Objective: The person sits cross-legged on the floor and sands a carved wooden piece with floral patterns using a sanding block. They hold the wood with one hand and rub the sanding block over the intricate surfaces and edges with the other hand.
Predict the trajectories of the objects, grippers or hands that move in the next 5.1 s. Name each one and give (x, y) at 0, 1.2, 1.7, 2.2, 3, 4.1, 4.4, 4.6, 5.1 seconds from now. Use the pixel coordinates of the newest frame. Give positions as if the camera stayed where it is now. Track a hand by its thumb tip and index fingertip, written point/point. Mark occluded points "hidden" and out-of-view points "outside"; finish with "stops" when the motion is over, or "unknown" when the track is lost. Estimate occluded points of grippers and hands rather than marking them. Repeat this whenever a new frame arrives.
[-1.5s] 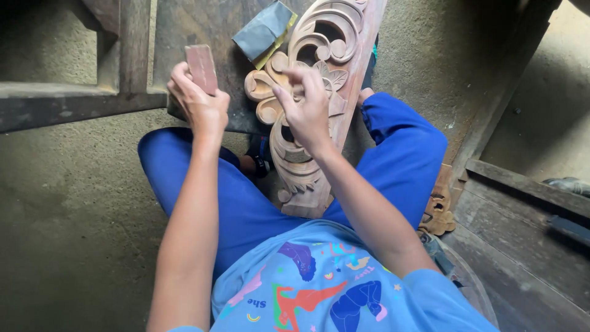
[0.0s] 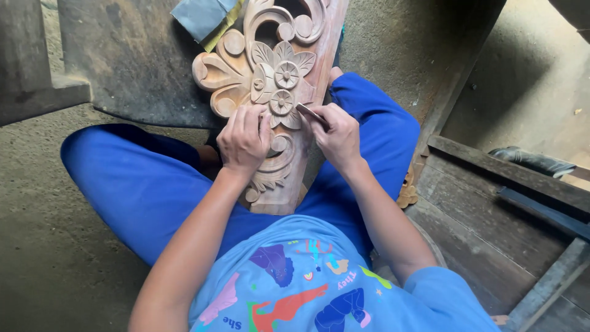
red folded sandpaper: (309, 113) (311, 112) (319, 109) (328, 122) (312, 134) (311, 141) (306, 154) (303, 156) (315, 124)
right hand: (311, 116)/(308, 114) (311, 115)/(309, 115) (315, 115)/(315, 113) (320, 127)/(323, 130) (308, 132)/(321, 143) (304, 128)/(316, 138) (302, 137)/(314, 149) (304, 130)/(315, 140) (315, 114)/(324, 126)

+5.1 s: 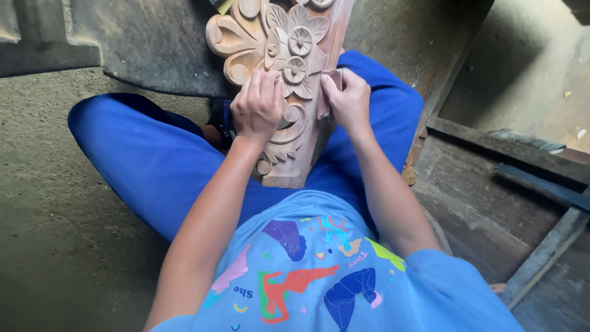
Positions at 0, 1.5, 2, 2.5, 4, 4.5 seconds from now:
red folded sandpaper: (327, 90) (316, 126) (158, 6) (158, 20) stops
gray sandpaper with yellow backing: (221, 4) (221, 4) outside outside (329, 100) (329, 100)
left hand: (281, 79)/(278, 76) (302, 103)/(292, 92) (164, 16)/outside outside outside outside
right hand: (325, 83)/(334, 95) (320, 112)/(316, 117) outside outside (319, 88)/(325, 90) (319, 90)/(324, 92)

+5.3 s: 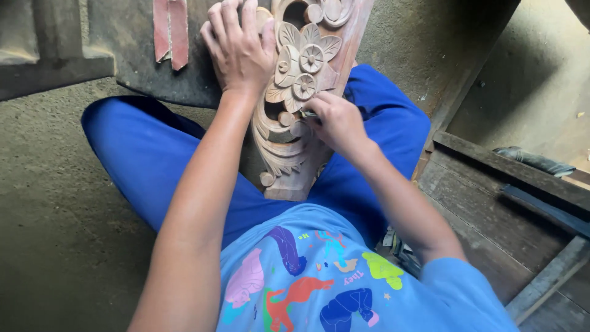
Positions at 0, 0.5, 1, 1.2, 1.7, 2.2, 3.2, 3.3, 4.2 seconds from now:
gray sandpaper with yellow backing: (309, 114) (302, 120) (314, 124) (306, 121) (326, 122) (321, 121) (300, 129) (301, 132) (307, 131)
left hand: (272, 22)/outside (272, 22)/(250, 4) (270, 24)/(250, 16) (269, 24)/(250, 14) (269, 24)/(250, 12) (268, 21)/(249, 19) (268, 22)/(248, 10) (268, 23)/(249, 8) (266, 24)/(250, 27)
right hand: (308, 122)/(307, 110) (307, 120)/(301, 115) (325, 128)/(317, 124) (312, 123)/(304, 119) (317, 121)/(318, 120) (316, 120)/(318, 120) (309, 126)/(298, 116) (311, 127)/(296, 114) (321, 143)/(305, 115)

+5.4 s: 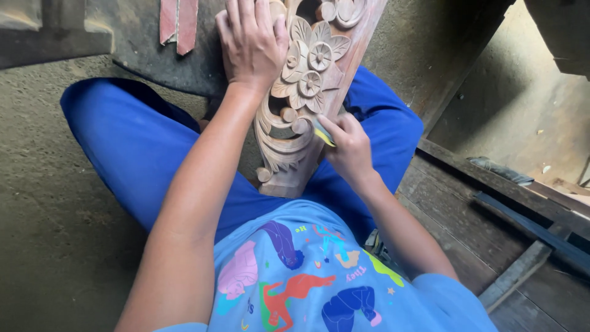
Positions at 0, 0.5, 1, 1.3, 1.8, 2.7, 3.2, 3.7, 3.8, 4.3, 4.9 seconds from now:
gray sandpaper with yellow backing: (323, 133) (319, 123) (322, 121) (352, 109) (358, 134) (333, 165) (297, 162) (302, 148) (303, 147) (308, 145) (290, 98)
left hand: (280, 21)/(262, 3) (280, 18)/outside (282, 19)/outside (281, 17)/outside (290, 162)/(260, 140) (293, 166)/(267, 146) (310, 175)/(287, 137) (293, 151)/(299, 144) (295, 151)/(300, 144) (302, 134)/(302, 125) (265, 64)/(259, 59)
right hand: (330, 138)/(320, 117) (329, 133)/(314, 114) (321, 122)/(315, 118) (344, 112)/(343, 107) (362, 133)/(358, 129) (339, 166)/(337, 162) (302, 176)/(303, 172) (311, 154)/(313, 153) (308, 158)/(308, 159) (307, 134)/(310, 128) (294, 102)/(296, 97)

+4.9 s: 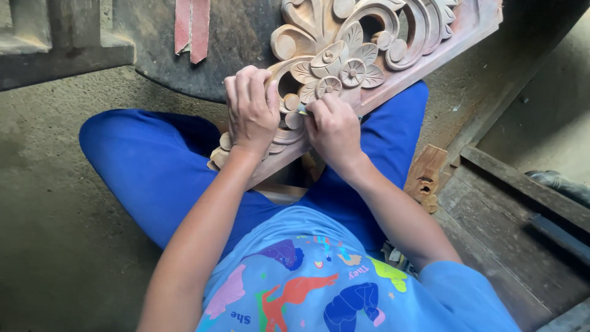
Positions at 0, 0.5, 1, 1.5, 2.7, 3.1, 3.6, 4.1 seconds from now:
gray sandpaper with yellow backing: (303, 111) (314, 116) (313, 112) (309, 115) (332, 125) (307, 151) (323, 121) (306, 111)
left hand: (273, 80)/(268, 74) (274, 81)/(267, 76) (273, 83)/(267, 76) (275, 83)/(268, 81) (271, 87)/(266, 84) (301, 141)/(302, 138) (269, 113)/(270, 103) (266, 100)/(268, 94)
right hand: (308, 115)/(309, 110) (317, 120)/(316, 115) (309, 112)/(308, 107) (309, 117)/(308, 110) (329, 106)/(336, 100) (306, 143)/(313, 132) (320, 122)/(322, 115) (315, 118)/(315, 113)

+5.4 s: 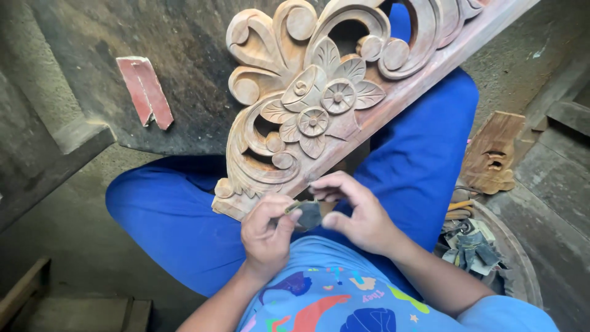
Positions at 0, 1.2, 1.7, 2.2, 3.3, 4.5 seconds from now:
red folded sandpaper: (145, 90) (310, 216) (300, 145) (305, 145) (307, 140) (309, 132)
gray sandpaper with yellow backing: (308, 214) (171, 91) stops
left hand: (295, 211)/(289, 215) (287, 225)/(287, 220) (228, 168)/(225, 163) (227, 174)/(223, 163) (228, 173)/(225, 166) (232, 175)/(230, 170)
right hand: (323, 220)/(314, 187) (295, 241)/(297, 237) (299, 161)/(295, 161) (310, 159)/(301, 157) (308, 156)/(300, 156) (307, 152)/(310, 150)

